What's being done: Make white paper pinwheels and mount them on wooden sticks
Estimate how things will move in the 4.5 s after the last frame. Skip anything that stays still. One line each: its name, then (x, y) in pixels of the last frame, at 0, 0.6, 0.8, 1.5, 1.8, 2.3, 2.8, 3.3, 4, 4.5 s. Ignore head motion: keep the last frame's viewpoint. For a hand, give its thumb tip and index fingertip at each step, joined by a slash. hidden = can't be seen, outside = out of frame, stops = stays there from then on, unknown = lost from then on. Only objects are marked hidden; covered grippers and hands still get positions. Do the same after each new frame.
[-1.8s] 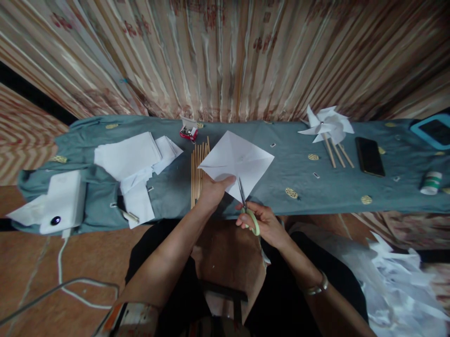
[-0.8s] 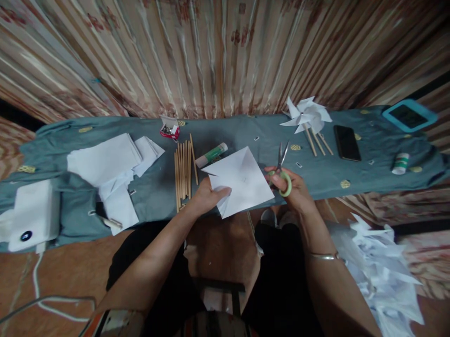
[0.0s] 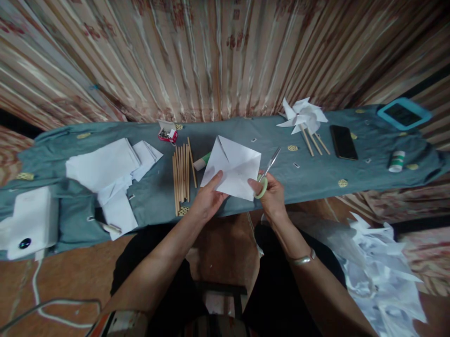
white paper square with diagonal slits: (231, 168) (208, 154) (211, 156) (216, 159) (215, 158) (220, 162) (223, 164) (225, 165) stops
green-handled scissors: (265, 175) (242, 205) (241, 205) (240, 205) (240, 204) stops
left hand: (223, 172)/(223, 166) (196, 159)/(196, 155) (200, 160)/(198, 156) (204, 162)/(203, 158) (202, 162)/(201, 155) (209, 166)/(208, 162) (212, 167)/(211, 163) (213, 169)/(214, 167) stops
right hand: (247, 180)/(253, 177) (235, 215)/(230, 211) (235, 214)/(230, 211) (234, 215)/(231, 213) stops

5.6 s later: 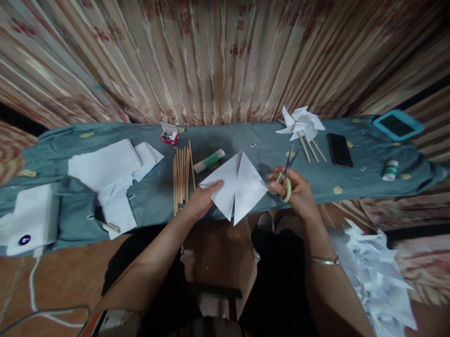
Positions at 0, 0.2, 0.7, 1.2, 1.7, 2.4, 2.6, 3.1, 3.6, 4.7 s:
white paper square with diagonal slits: (236, 185) (241, 197) (246, 170) (221, 167) (204, 160) (213, 165) (213, 164) (212, 164) (218, 168) (221, 171)
green-handled scissors: (285, 173) (271, 180) (279, 170) (254, 174) (239, 206) stops
left hand: (225, 182)/(224, 179) (233, 189)/(232, 188) (218, 170)/(233, 171) (216, 173)/(212, 162) (197, 166)/(194, 159) (206, 171)/(205, 161) (206, 171)/(203, 161) (205, 171)/(203, 160) (210, 175)/(209, 165) (213, 178)/(215, 172)
right hand: (267, 185)/(271, 173) (257, 192)/(260, 181) (260, 173)/(265, 170) (239, 178)/(241, 179) (233, 216)/(229, 214) (231, 218)/(230, 216) (231, 219)/(230, 216) (232, 219)/(232, 216) stops

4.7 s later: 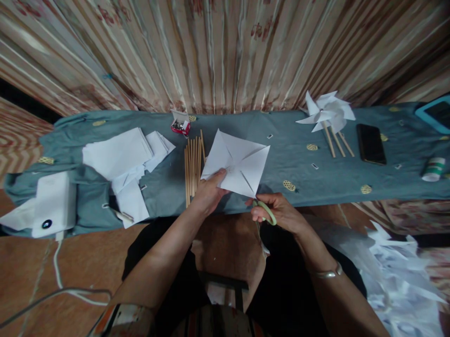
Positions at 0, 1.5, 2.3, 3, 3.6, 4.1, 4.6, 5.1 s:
white paper square with diagonal slits: (236, 163) (236, 165) (239, 167) (235, 160) (249, 167) stops
green-handled scissors: (256, 199) (258, 199) (258, 199) (265, 198) (297, 170) (289, 170) (284, 169) (288, 170)
green and white glue stick: (223, 151) (223, 151) (223, 151) (223, 151) (223, 151) (223, 151) (222, 152) (250, 165)
translucent white glue cap: (211, 159) (211, 159) (211, 159) (211, 159) (211, 159) (211, 159) (212, 158) (231, 175)
left hand: (228, 170)/(228, 164) (240, 181)/(231, 158) (239, 182)/(232, 161) (237, 175)/(229, 158) (249, 187)/(240, 167) (204, 180)/(208, 171) (214, 162)/(216, 153) (236, 172)/(238, 172)
right hand: (248, 214)/(248, 210) (248, 213)/(250, 210) (249, 214)/(251, 213) (260, 213)/(264, 210) (294, 179)/(303, 171) (288, 178)/(299, 170) (287, 174)/(292, 170) (251, 177)/(247, 170)

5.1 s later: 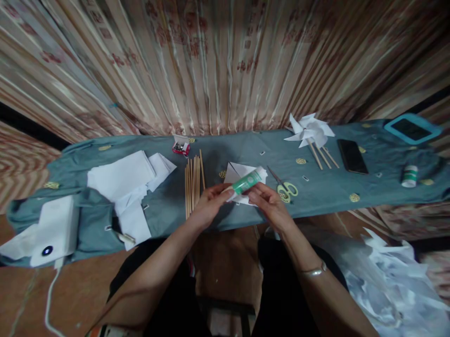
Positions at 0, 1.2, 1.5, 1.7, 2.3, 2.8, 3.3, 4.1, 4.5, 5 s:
green and white glue stick: (247, 182) (269, 172) (274, 171) (269, 171) (266, 174) (261, 172) (257, 171) (257, 175) (260, 175) (260, 172)
translucent white glue cap: (231, 192) (183, 178) stops
left hand: (236, 189)/(237, 189) (183, 179)/(189, 166) (216, 185)/(223, 176) (249, 208)/(251, 191) stops
right hand: (249, 193)/(245, 186) (263, 173)/(265, 175) (264, 174)/(265, 174) (257, 175)/(260, 176) (253, 181)/(256, 179) (249, 179)/(254, 179) (245, 179)/(250, 177) (245, 184)/(251, 182) (249, 183)/(254, 182) (248, 180)/(253, 178)

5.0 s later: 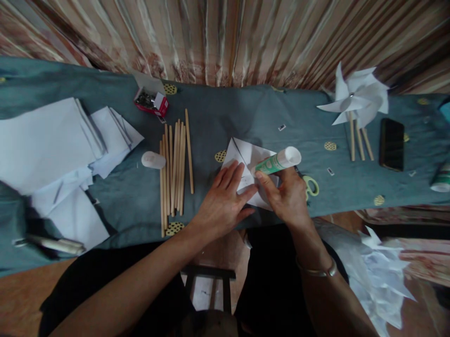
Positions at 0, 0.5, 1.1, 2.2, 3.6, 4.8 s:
green and white glue stick: (277, 162) (271, 162) (267, 166) (274, 162) (302, 181) (279, 186)
translucent white glue cap: (153, 160) (153, 160) (153, 160) (153, 160) (192, 162) (242, 192)
left hand: (251, 210)/(257, 186) (251, 209)/(256, 187) (251, 209)/(253, 187) (251, 209)/(257, 187) (195, 171)/(190, 153) (240, 202)/(235, 181)
right hand: (258, 173)/(263, 168) (253, 173)/(259, 170) (250, 178)/(256, 172) (255, 174)/(260, 169) (301, 183)/(295, 182) (272, 193)/(270, 189)

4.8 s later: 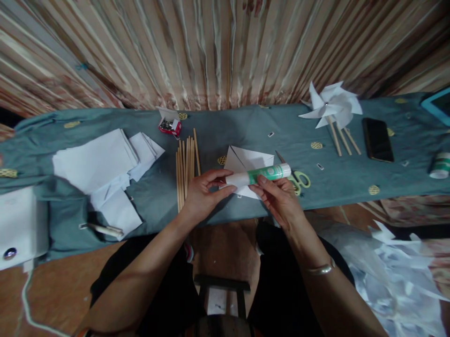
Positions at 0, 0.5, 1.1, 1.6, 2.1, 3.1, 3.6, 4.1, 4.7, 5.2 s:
white paper square with diagonal slits: (249, 168) (249, 168) (249, 168) (249, 168) (247, 172) (247, 177) (247, 174) stops
green and white glue stick: (265, 174) (249, 177) (162, 168) (157, 174) stops
translucent white glue cap: (237, 180) (223, 184) (140, 180) (141, 192) stops
left hand: (237, 189)/(233, 175) (229, 191)/(229, 179) (155, 179)/(153, 172) (212, 199)/(213, 192) (249, 197)/(249, 192) (245, 204)/(246, 201) (245, 197)/(248, 192) stops
right hand: (258, 177)/(259, 178) (238, 180)/(238, 180) (234, 180)/(233, 174) (269, 183)/(266, 178) (272, 197)/(259, 185) (259, 202)/(254, 196) (257, 191)/(257, 194) (254, 189)/(255, 192) stops

